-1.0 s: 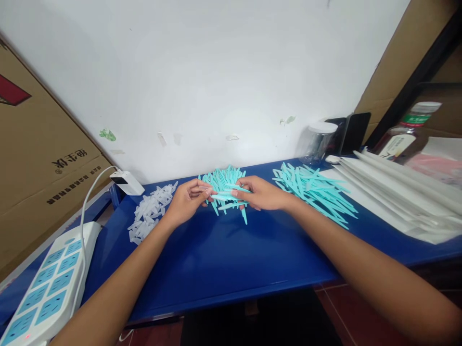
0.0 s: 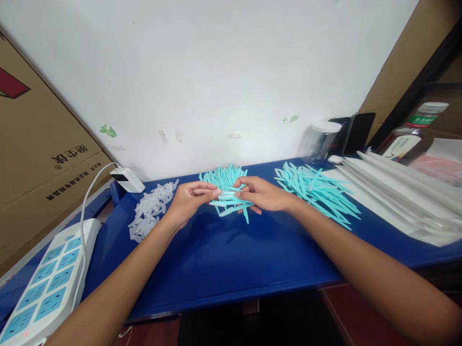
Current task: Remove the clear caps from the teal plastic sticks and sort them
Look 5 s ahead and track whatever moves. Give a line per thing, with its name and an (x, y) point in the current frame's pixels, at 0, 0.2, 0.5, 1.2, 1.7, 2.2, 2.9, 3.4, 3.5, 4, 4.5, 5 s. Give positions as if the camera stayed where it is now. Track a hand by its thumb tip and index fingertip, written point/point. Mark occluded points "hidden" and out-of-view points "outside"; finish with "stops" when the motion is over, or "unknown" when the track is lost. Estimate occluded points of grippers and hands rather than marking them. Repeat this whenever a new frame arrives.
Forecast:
bunch of teal plastic sticks: (232, 200) (233, 202) (233, 205) (229, 196) (229, 195) (232, 198) (229, 200) (228, 205) (228, 206) (228, 211) (228, 188) (225, 198)
clear plastic cap: hidden hidden hidden hidden hidden (161, 206) (191, 190) (216, 195) (218, 196) (225, 202) hidden hidden
left hand: (220, 193)/(216, 189) (222, 196)/(219, 190) (228, 199)/(224, 191) (214, 186)/(207, 179) (209, 184)/(204, 177) (166, 209)/(155, 209) (194, 191)/(192, 191) (213, 197)/(216, 194) (215, 198)/(217, 198) (224, 204)/(226, 202) (197, 173)/(198, 178) (205, 180)/(223, 176)
right hand: (236, 197)/(234, 194) (240, 198)/(230, 194) (238, 198)/(227, 191) (232, 193)/(236, 197) (234, 193)/(240, 194) (236, 188)/(241, 195) (232, 195)/(235, 197) (229, 199)/(232, 204) (229, 200)/(231, 204) (228, 204)/(221, 196) (235, 184)/(243, 196) (220, 212)/(212, 194)

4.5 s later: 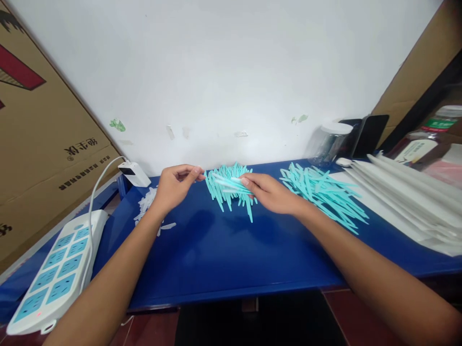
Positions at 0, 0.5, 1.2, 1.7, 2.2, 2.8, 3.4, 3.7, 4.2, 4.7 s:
bunch of teal plastic sticks: (235, 186) (231, 196) (269, 166) (281, 158) hidden hidden hidden hidden hidden hidden
bunch of teal plastic sticks: hidden hidden hidden hidden (246, 188) (245, 188) (254, 192) (254, 185) (236, 184) (227, 187)
left hand: (204, 170)/(205, 175) (212, 177)/(230, 174) (215, 187)/(223, 175) (217, 182)/(220, 181) (210, 181)/(208, 184) (182, 187)/(166, 195) (190, 182)/(179, 186) (203, 178)/(196, 183) (226, 185)/(234, 195) (209, 175)/(219, 184)
right hand: (242, 182)/(249, 194) (225, 210)/(218, 191) (250, 164)/(263, 179) (272, 158)/(275, 163) unknown

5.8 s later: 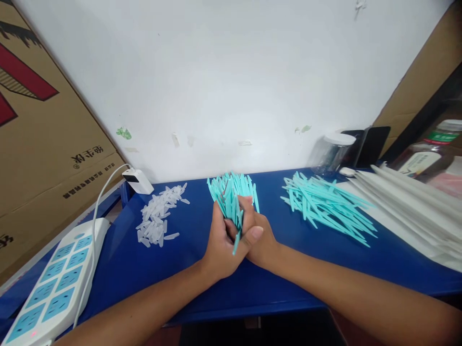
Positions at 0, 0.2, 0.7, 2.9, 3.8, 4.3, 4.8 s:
bunch of teal plastic sticks: (232, 207) (230, 212) (228, 213) (209, 201) (235, 207) (237, 210) (227, 203)
right hand: (228, 220)/(230, 196) (228, 226)/(234, 188) (230, 225)/(237, 186) (263, 166)/(242, 170) (265, 175)/(251, 182) (273, 171)/(256, 170) (215, 218)/(227, 221)

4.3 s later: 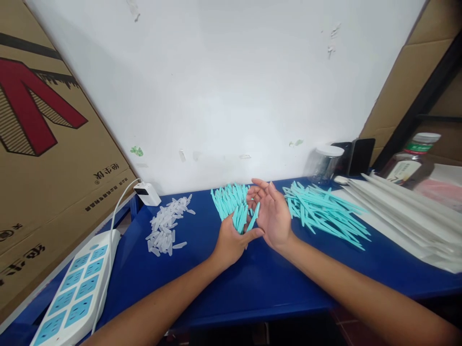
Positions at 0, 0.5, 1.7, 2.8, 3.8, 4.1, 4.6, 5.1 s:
bunch of teal plastic sticks: (240, 217) (232, 211) (254, 199) (256, 196) (256, 196) (256, 195) (258, 197) (254, 200)
clear plastic cap: hidden hidden (194, 213) (212, 194) (221, 196) (226, 198) (227, 201) (233, 207)
left hand: (265, 231)/(249, 225) (243, 216)/(234, 208) (198, 217)/(192, 214) (217, 192)/(221, 203) (225, 196)/(223, 200) (228, 201)/(224, 197) (227, 200)/(226, 198) (233, 206)/(230, 206)
right hand: (270, 183)/(255, 182) (221, 226)/(232, 228) (244, 203)/(253, 213) (246, 201)/(252, 208) (245, 200)/(251, 210) (246, 201)/(252, 208) (247, 208)/(254, 213) (244, 210)/(248, 215)

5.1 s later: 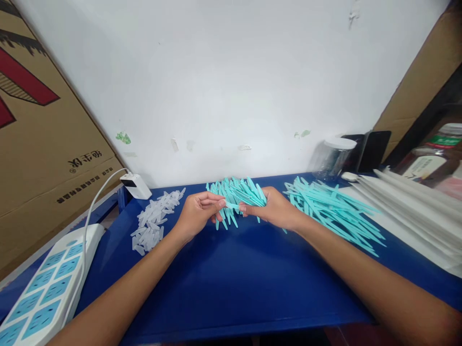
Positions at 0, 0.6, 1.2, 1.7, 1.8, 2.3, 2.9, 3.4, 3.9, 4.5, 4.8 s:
bunch of teal plastic sticks: (252, 196) (259, 188) (256, 192) (254, 199) (253, 198) (251, 198) stops
clear plastic cap: hidden (170, 202) (189, 198) (223, 197) (223, 197) (224, 198) (225, 199) hidden hidden hidden hidden
clear plastic cap: hidden hidden hidden hidden hidden hidden hidden hidden hidden (203, 207) (220, 196)
left hand: (228, 203)/(225, 202) (174, 213)/(172, 207) (194, 202)/(190, 202) (223, 199)/(222, 196) (222, 198)/(222, 195) (221, 201)/(222, 195) (223, 201)/(220, 194) (231, 205)/(226, 197) (172, 229)/(172, 221) (207, 212)/(202, 209) (220, 200)/(223, 200)
right hand: (241, 208)/(245, 214) (248, 193)/(255, 202) (244, 196)/(254, 208) (242, 205)/(249, 214) (242, 206)/(250, 217) (240, 207)/(248, 213) (240, 209)/(248, 214) (239, 216)/(241, 213) (239, 209)/(249, 211) (242, 203)/(250, 206) (243, 205)/(249, 210)

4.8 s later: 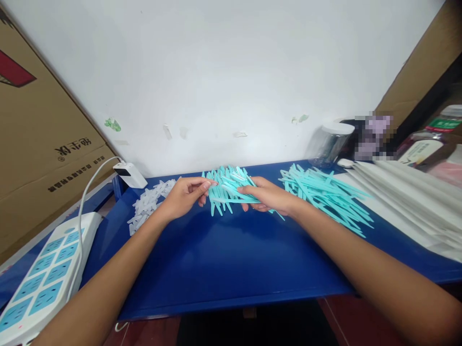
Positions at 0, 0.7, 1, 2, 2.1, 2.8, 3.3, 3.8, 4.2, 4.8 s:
bunch of teal plastic sticks: (242, 185) (241, 186) (242, 187) (238, 190) (238, 192) (236, 198) (237, 197) (237, 194) (238, 194) (240, 189)
clear plastic cap: (214, 183) (218, 185) (217, 185) (219, 192) hidden hidden hidden hidden hidden hidden
clear plastic cap: hidden hidden hidden hidden hidden hidden hidden hidden (168, 191) (207, 182)
left hand: (213, 186)/(217, 187) (215, 190)/(216, 184) (213, 188)/(213, 183) (218, 192)/(214, 177) (219, 193)/(216, 178) (214, 200)/(218, 190) (183, 195)/(181, 192) (167, 198)/(166, 191) (173, 197)/(167, 196) (208, 181)/(205, 181)
right hand: (236, 191)/(243, 195) (236, 194)/(241, 195) (237, 195)/(242, 194) (232, 203)/(230, 197) (232, 205)/(228, 196) (231, 212)/(226, 202) (233, 204)/(241, 204) (234, 202)/(241, 209) (234, 202)/(240, 210) (236, 197)/(242, 204)

